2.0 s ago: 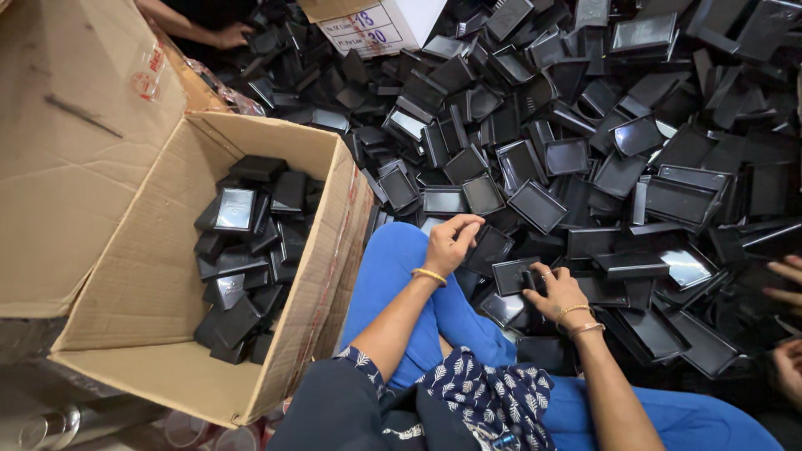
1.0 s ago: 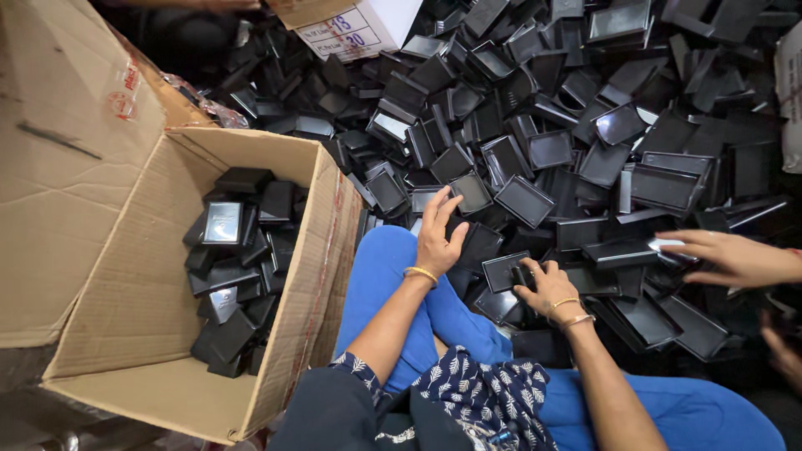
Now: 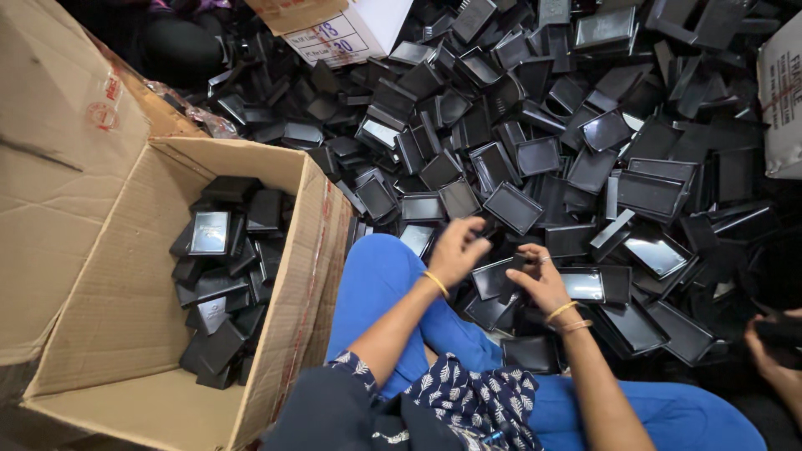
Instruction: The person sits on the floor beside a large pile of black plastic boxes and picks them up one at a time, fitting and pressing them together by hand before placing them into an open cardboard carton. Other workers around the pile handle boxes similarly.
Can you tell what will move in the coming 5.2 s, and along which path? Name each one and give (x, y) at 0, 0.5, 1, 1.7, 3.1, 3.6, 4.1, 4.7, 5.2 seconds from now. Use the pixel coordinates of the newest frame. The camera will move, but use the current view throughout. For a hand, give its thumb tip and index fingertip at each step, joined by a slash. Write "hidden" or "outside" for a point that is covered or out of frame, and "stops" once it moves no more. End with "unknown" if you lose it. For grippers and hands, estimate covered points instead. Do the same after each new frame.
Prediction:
black plastic box lid: (525, 267) (519, 272) (507, 265) (489, 275) (520, 257) (523, 264) (522, 264) (524, 258) (531, 259)
black ribbed plastic box: hidden hidden hidden (584, 19) (511, 280) (517, 291) (514, 280) (510, 275) (515, 273)
left hand: (483, 244)/(479, 224) (494, 264)/(490, 249) (483, 216)/(480, 202) (552, 73)/(576, 50) (510, 283)/(502, 240) (510, 292)/(512, 249) (507, 288)/(511, 249) (512, 287)/(515, 249) (518, 279)/(513, 250)
right hand: (511, 275)/(520, 249) (524, 262)/(530, 246) (497, 275)/(508, 254) (475, 283)/(487, 262) (527, 257)/(529, 236) (529, 262)/(530, 235) (526, 266)/(529, 233) (528, 271)/(539, 231) (552, 249)/(544, 233)

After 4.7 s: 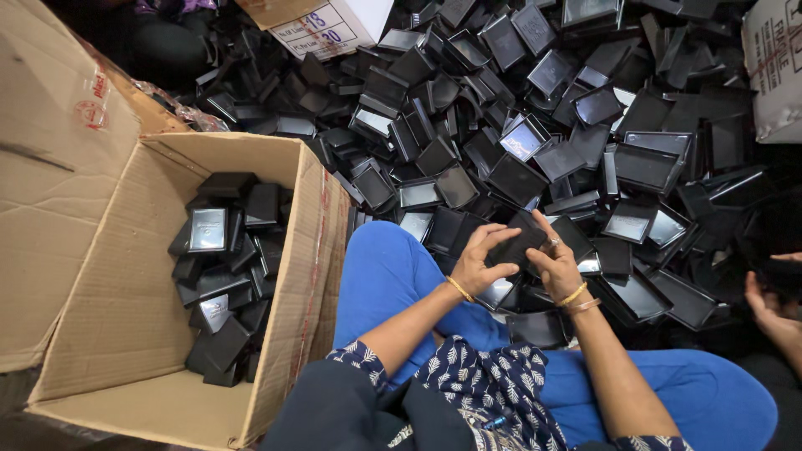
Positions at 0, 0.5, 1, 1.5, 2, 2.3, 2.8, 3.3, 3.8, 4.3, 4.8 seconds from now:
black plastic box lid: (524, 242) (531, 242) (509, 235) hidden hidden hidden hidden hidden hidden hidden hidden
black ribbed plastic box: (518, 242) (529, 238) (509, 233) (206, 255) stops
black plastic box lid: hidden hidden hidden (562, 255) (559, 232) (561, 219) (524, 239) (520, 239) (534, 236) (521, 230) hidden
black ribbed plastic box: hidden hidden hidden hidden (485, 136) (485, 127) (517, 217) (499, 224) (529, 234) (520, 225) (190, 189)
left hand: (514, 271)/(515, 233) (520, 262)/(513, 233) (484, 229)/(479, 224) (422, 198)/(400, 180) (507, 144)/(492, 122) (501, 137)/(490, 132) (495, 233)/(492, 216) (505, 248)/(499, 215) (520, 268)/(528, 227) (494, 234)/(490, 216) (313, 192)/(300, 177)
right hand: (529, 254)/(537, 215) (551, 231)/(542, 216) (535, 238)/(538, 223) (529, 263)/(552, 222) (542, 260)/(550, 238) (538, 242)/(548, 223) (537, 241)/(547, 206) (535, 241)/(537, 204) (556, 232)/(564, 199) (534, 228)/(534, 215) (527, 261)/(545, 228)

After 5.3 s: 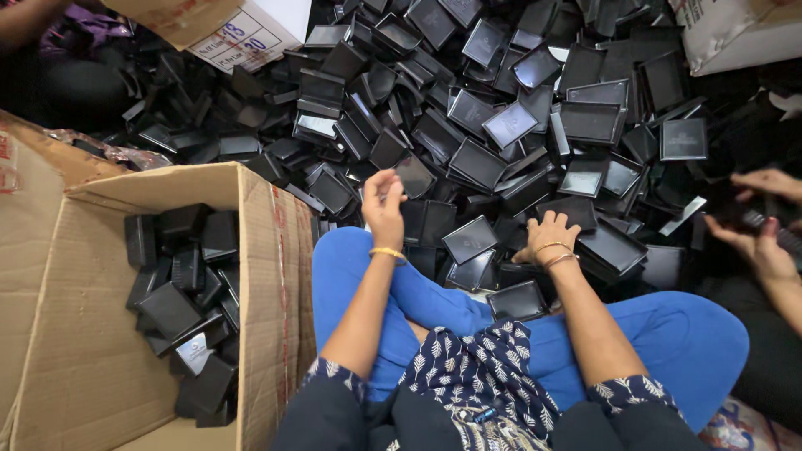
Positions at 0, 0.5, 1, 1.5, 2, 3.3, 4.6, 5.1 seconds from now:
black plastic box lid: hidden (518, 215) (528, 206) (528, 205) (525, 195) (495, 210) hidden hidden
black ribbed plastic box: hidden hidden hidden (400, 121) (450, 149) (486, 213) (206, 186) (140, 236)
left hand: (400, 182)/(394, 171) (459, 197)/(457, 155) (481, 206)/(483, 163) (425, 120)/(406, 110) (438, 172)/(435, 165) (494, 233)/(486, 194) (270, 198)/(267, 182) (362, 183)/(349, 171)
right hand: (514, 261)/(530, 221) (507, 237)/(526, 192) (526, 218)/(556, 176) (525, 211)/(545, 178) (535, 196)/(543, 165) (502, 207)/(503, 180) (493, 227)/(508, 190) (520, 228)/(523, 207)

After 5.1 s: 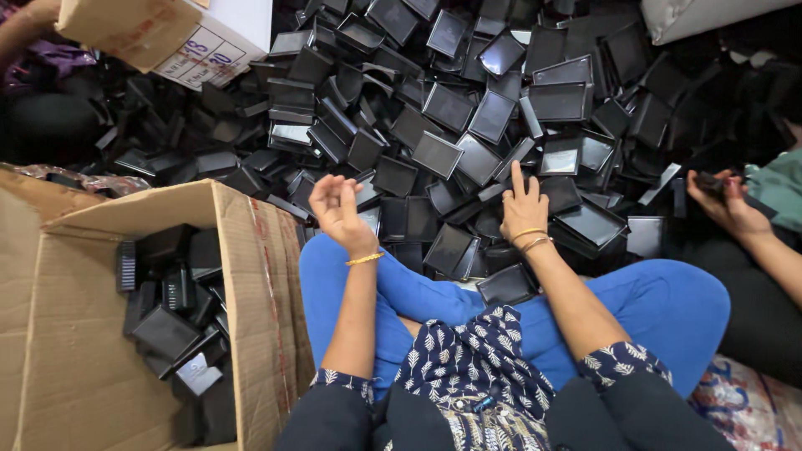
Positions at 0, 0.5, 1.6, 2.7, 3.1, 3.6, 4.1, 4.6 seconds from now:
black plastic box lid: (514, 163) (505, 177) (496, 194) (486, 218) (467, 199) (470, 199) (474, 199) (462, 200)
black ribbed plastic box: hidden hidden (451, 79) (465, 215) (460, 198) (464, 196) (472, 193) (461, 197)
left hand: (345, 188)/(330, 178) (386, 166)/(381, 158) (455, 123)/(452, 97) (459, 200)/(445, 192) (468, 210)/(451, 181) (476, 221)/(462, 184) (462, 209)/(453, 192) (450, 209)/(438, 189)
right hand: (508, 215)/(510, 195) (520, 167)/(519, 152) (489, 191)/(502, 167) (492, 208)/(469, 201) (477, 200)/(468, 177) (481, 208)/(478, 174) (493, 187)/(489, 173) (483, 188)/(482, 177)

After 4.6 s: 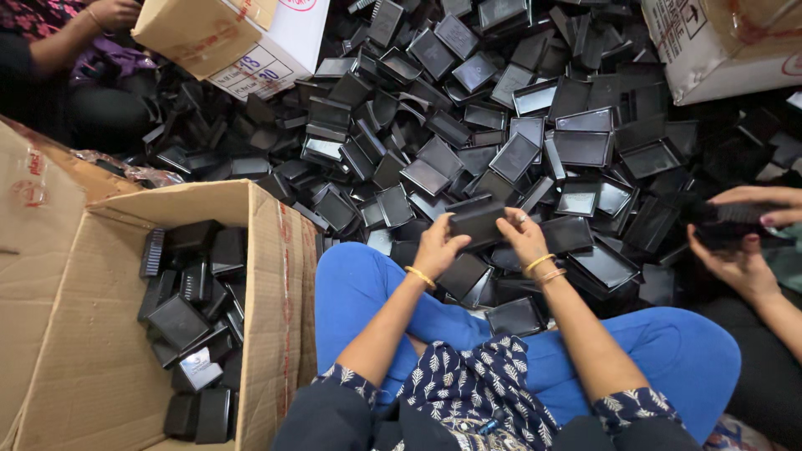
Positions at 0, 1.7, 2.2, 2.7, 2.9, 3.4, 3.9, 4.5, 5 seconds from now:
black ribbed plastic box: (477, 223) hidden hidden hidden hidden (158, 358) stops
black plastic box lid: hidden (470, 221) (470, 221) (470, 221) (470, 221) (469, 224) (477, 237) (490, 230) (485, 222)
black ribbed plastic box: hidden hidden hidden hidden (454, 106) (443, 202) (461, 236) (478, 234) (480, 222)
right hand: (498, 218)/(498, 208) (495, 284)/(488, 252) (481, 298)/(477, 265) (484, 289)/(480, 262) (486, 277)/(482, 251) (480, 252)/(494, 227) (488, 239)/(477, 224) (498, 226)/(496, 206) (500, 223)/(494, 209)

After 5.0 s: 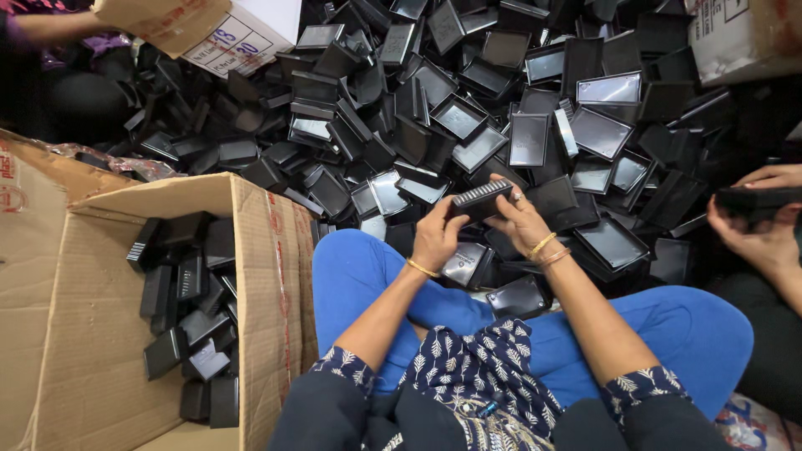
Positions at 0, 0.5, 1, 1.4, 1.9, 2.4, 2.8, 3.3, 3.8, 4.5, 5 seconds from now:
black ribbed plastic box: (481, 198) (240, 181) (202, 275) hidden hidden hidden hidden hidden hidden hidden hidden
black plastic box lid: hidden (491, 206) (489, 210) (495, 206) (504, 203) (499, 215) (517, 217) (514, 217) hidden hidden hidden
black ribbed plastic box: hidden hidden (434, 139) (427, 152) (493, 205) (493, 214) (512, 215) (512, 212) (146, 215) hidden hidden
black plastic box lid: hidden hidden hidden hidden hidden hidden hidden hidden (475, 244) (506, 214) (511, 211)
black plastic box half: (459, 118) (459, 118) (459, 118) (459, 118) (459, 118) (459, 118) (459, 118) (459, 118) (459, 118) (456, 115) (455, 205)
left hand: (464, 217)/(458, 197) (274, 214)/(270, 199) (450, 158)/(451, 125) (437, 162)/(423, 132) (490, 229)/(472, 193) (503, 236)/(483, 196) (513, 258)/(505, 206) (497, 230)/(487, 211) (220, 222)/(222, 191) (469, 153)/(463, 133) (428, 172)/(439, 180)
right hand: (502, 198)/(496, 183) (492, 210)/(507, 181) (482, 228)/(483, 188) (490, 211)/(499, 196) (547, 177)/(509, 166) (536, 182)/(507, 171) (565, 176)/(524, 179) (571, 177)/(537, 204) (462, 266)/(462, 227) (511, 203)/(519, 169) (550, 172)/(517, 167)

